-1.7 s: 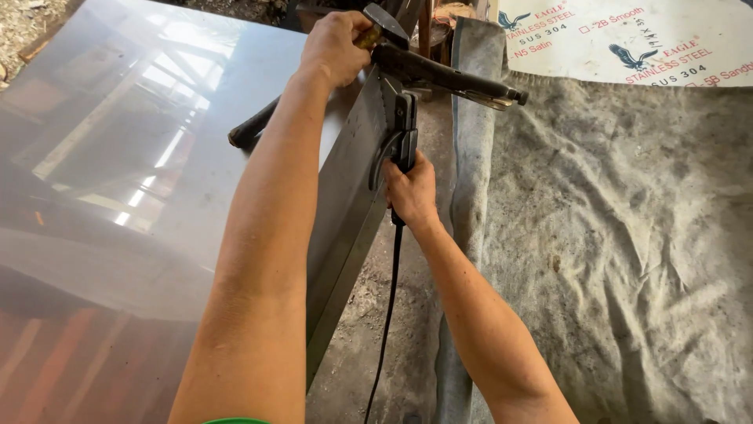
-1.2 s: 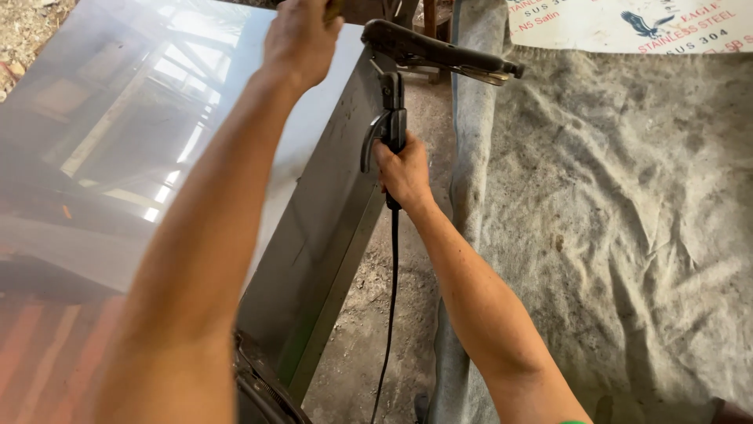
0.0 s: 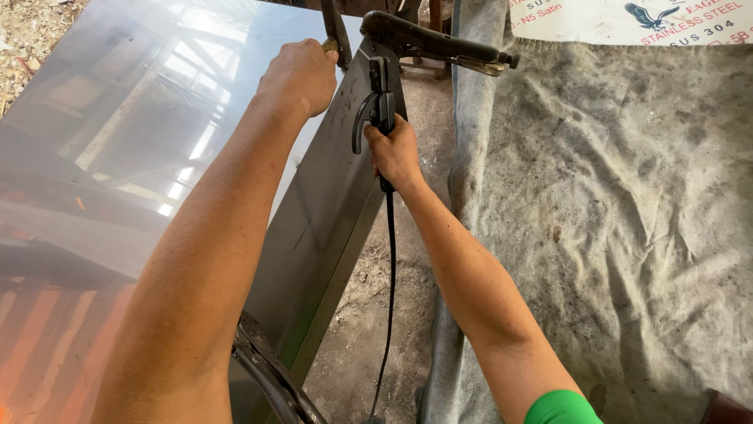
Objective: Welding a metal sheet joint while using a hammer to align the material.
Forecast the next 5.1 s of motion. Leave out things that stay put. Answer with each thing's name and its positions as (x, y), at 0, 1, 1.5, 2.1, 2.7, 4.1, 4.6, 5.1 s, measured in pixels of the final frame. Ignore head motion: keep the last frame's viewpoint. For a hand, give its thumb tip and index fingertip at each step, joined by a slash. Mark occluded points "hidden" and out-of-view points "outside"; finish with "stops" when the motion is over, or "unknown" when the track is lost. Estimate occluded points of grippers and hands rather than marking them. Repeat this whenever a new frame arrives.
hammer with black-wrapped handle: (331, 46) (331, 46) (334, 59) (332, 67) (320, 71) (308, 91) stops
black welding electrode holder with cable: (382, 114) (383, 113) (385, 123) (381, 129) (381, 130) (377, 146) (377, 149) (375, 143)
left hand: (330, 52)/(320, 75) (333, 51)/(319, 73) (335, 64)/(322, 82) (333, 76)/(321, 90) (321, 79)/(309, 93) (311, 95)/(299, 113) stops
right hand: (367, 126)/(373, 132) (367, 127)/(374, 134) (369, 134)/(377, 142) (366, 143)/(374, 152) (367, 142)/(373, 147) (365, 158)/(369, 160) (365, 161)/(371, 166) (360, 157)/(368, 159)

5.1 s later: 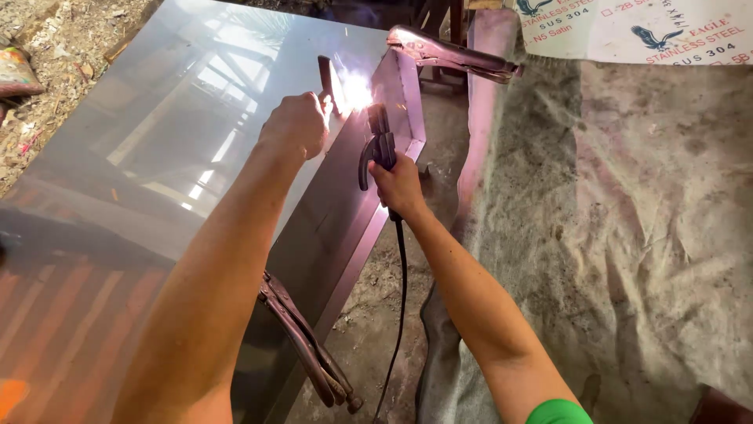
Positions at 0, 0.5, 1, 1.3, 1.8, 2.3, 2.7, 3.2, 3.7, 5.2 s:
hammer with black-wrapped handle: (325, 99) (285, 127) (278, 146) (278, 147) (286, 143) (290, 145) (291, 146) (262, 172) (206, 272) (192, 288)
black welding electrode holder with cable: (384, 151) (385, 172) (366, 178) (365, 178) (365, 181) (365, 185) (367, 186) (455, 197) (321, 308) (303, 275)
left hand: (324, 105)/(313, 118) (286, 136)/(274, 153) (277, 156)/(268, 167) (276, 156)/(266, 170) (284, 152)/(276, 166) (289, 153)/(281, 167) (286, 158)/(277, 165) (262, 189)/(261, 197) (204, 284)/(208, 286) (189, 303)/(195, 307)
right hand: (369, 163)/(376, 166) (373, 190)/(378, 189) (358, 195)/(364, 194) (356, 194)/(362, 195) (359, 199)/(362, 197) (359, 201)/(365, 201) (361, 203)/(364, 200) (427, 210)/(431, 214) (314, 326)/(314, 322) (303, 292)/(307, 285)

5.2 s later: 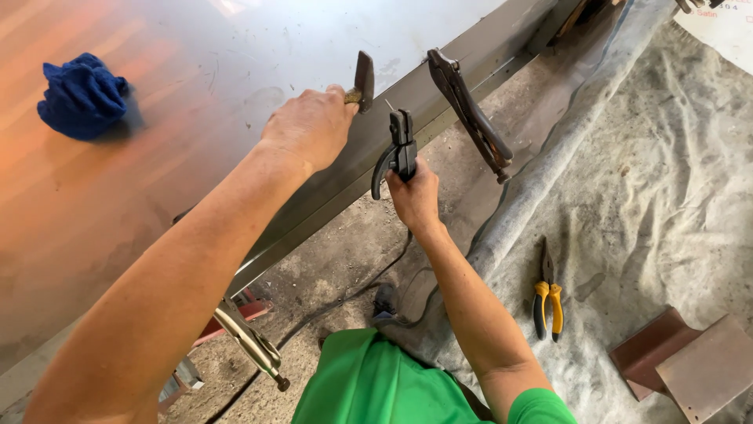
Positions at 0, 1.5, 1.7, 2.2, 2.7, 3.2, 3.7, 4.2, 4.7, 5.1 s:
hammer with black-wrapped handle: (354, 95) (358, 96) (358, 97) (358, 98) (360, 100) (361, 100) (352, 100) (260, 77) (195, 216) (201, 209)
black welding electrode holder with cable: (404, 158) (401, 161) (402, 162) (401, 162) (403, 163) (404, 162) (414, 166) (401, 183) (388, 189) (384, 193)
left hand: (350, 107)/(330, 114) (353, 109)/(335, 119) (354, 110)/(336, 118) (354, 111)/(336, 118) (357, 112)/(337, 119) (347, 121)/(348, 101) (350, 112)/(331, 116) (263, 93)/(242, 100) (201, 225)/(183, 240) (209, 212)/(197, 233)
right hand: (392, 172)/(399, 169) (390, 177)/(397, 171) (392, 177)/(400, 172) (391, 179)/(400, 173) (394, 178)/(402, 171) (396, 180)/(401, 173) (402, 180)/(408, 168) (391, 204)/(395, 195) (379, 207)/(388, 197) (379, 207)/(390, 202)

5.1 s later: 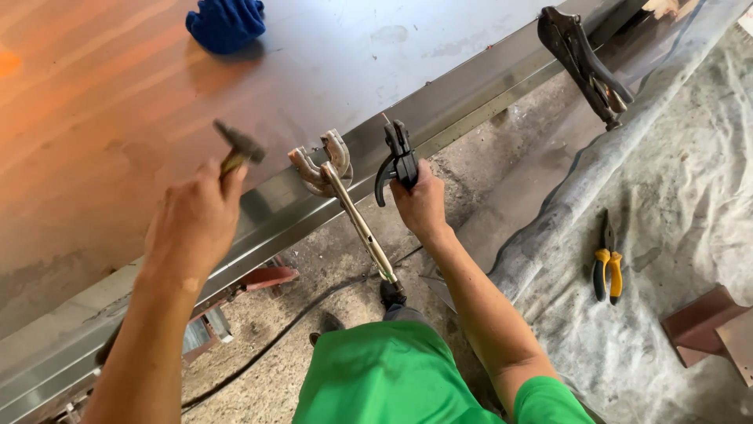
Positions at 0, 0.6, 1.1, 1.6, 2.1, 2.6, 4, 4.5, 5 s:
hammer with black-wrapped handle: (233, 160) (344, 107) (349, 110) (348, 107) (324, 97) (217, 140) (239, 157) (250, 153) (240, 155)
black welding electrode holder with cable: (404, 165) (402, 169) (398, 170) (396, 169) (436, 194) (484, 259) (331, 199) (333, 200) (353, 208)
left hand: (242, 163)/(227, 186) (343, 116)/(318, 126) (347, 120)/(324, 127) (324, 145)/(320, 123) (328, 104)/(306, 111) (220, 152)/(210, 174) (242, 167)/(224, 182) (225, 190)/(224, 190) (240, 163)/(222, 177)
right hand: (398, 178)/(409, 173) (395, 183)/(404, 176) (392, 183)/(401, 177) (391, 188)/(399, 179) (424, 206)/(433, 200) (464, 260)/(470, 259) (325, 212)/(337, 203) (326, 215)/(336, 201) (340, 220)/(344, 206)

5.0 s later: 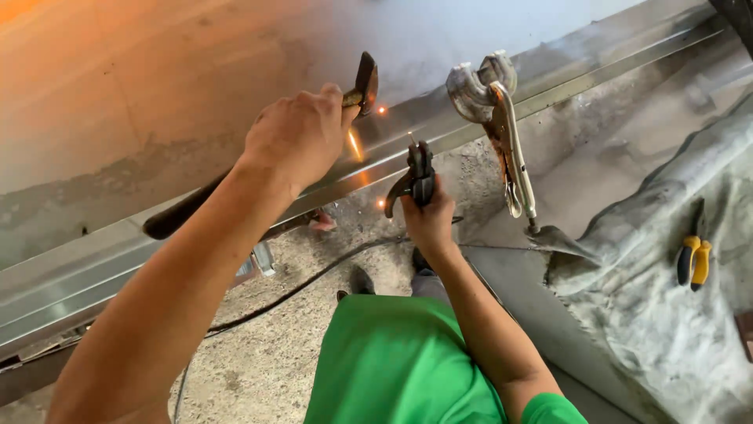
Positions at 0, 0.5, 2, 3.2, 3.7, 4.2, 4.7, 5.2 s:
hammer with black-wrapped handle: (352, 99) (366, 100) (311, 119) (316, 141) (316, 142) (310, 139) (314, 144) (302, 130)
black welding electrode holder with cable: (421, 184) (423, 187) (366, 208) (360, 204) (359, 204) (354, 202) (361, 207) (366, 211)
left hand: (352, 107)/(325, 117) (357, 110)/(339, 122) (309, 130)/(281, 142) (316, 152)/(283, 157) (317, 153)/(282, 160) (295, 153)/(271, 154) (312, 156)/(287, 153) (306, 145)/(276, 154)
right hand: (405, 192)/(413, 179) (402, 199)/(408, 196) (357, 215)/(361, 211) (350, 214)/(355, 211) (349, 215)/(356, 212) (344, 215)/(346, 216) (348, 221)/(349, 211) (354, 222)/(356, 211)

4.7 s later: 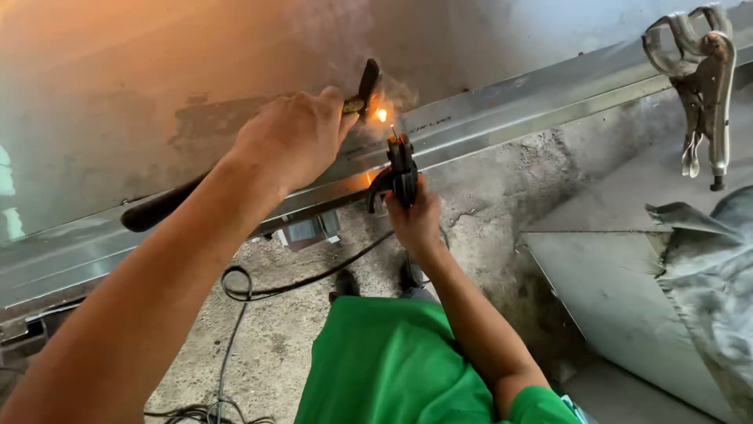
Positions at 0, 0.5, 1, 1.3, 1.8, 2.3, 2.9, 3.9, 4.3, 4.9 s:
hammer with black-wrapped handle: (354, 105) (343, 92) (276, 125) (214, 108) (240, 98) (276, 91) (285, 101) (286, 101) (282, 102) (328, 81)
black welding electrode holder with cable: (404, 178) (409, 182) (421, 197) (411, 200) (401, 202) (359, 166) (350, 166) (350, 165) (349, 169) (371, 181)
left hand: (352, 115)/(329, 115) (347, 107)/(319, 119) (294, 134)/(280, 151) (222, 113)/(208, 136) (240, 111)/(221, 128) (278, 103)/(258, 114) (285, 109)/(261, 124) (287, 111)/(263, 123) (264, 132)/(267, 127) (329, 96)/(307, 109)
right hand: (390, 192)/(392, 182) (397, 194)/(399, 183) (406, 211)/(414, 213) (402, 216)/(404, 214) (392, 222)/(398, 222) (352, 180)/(361, 182) (344, 177)/(355, 182) (343, 178)/(356, 181) (341, 185)/(347, 182) (359, 191)/(366, 190)

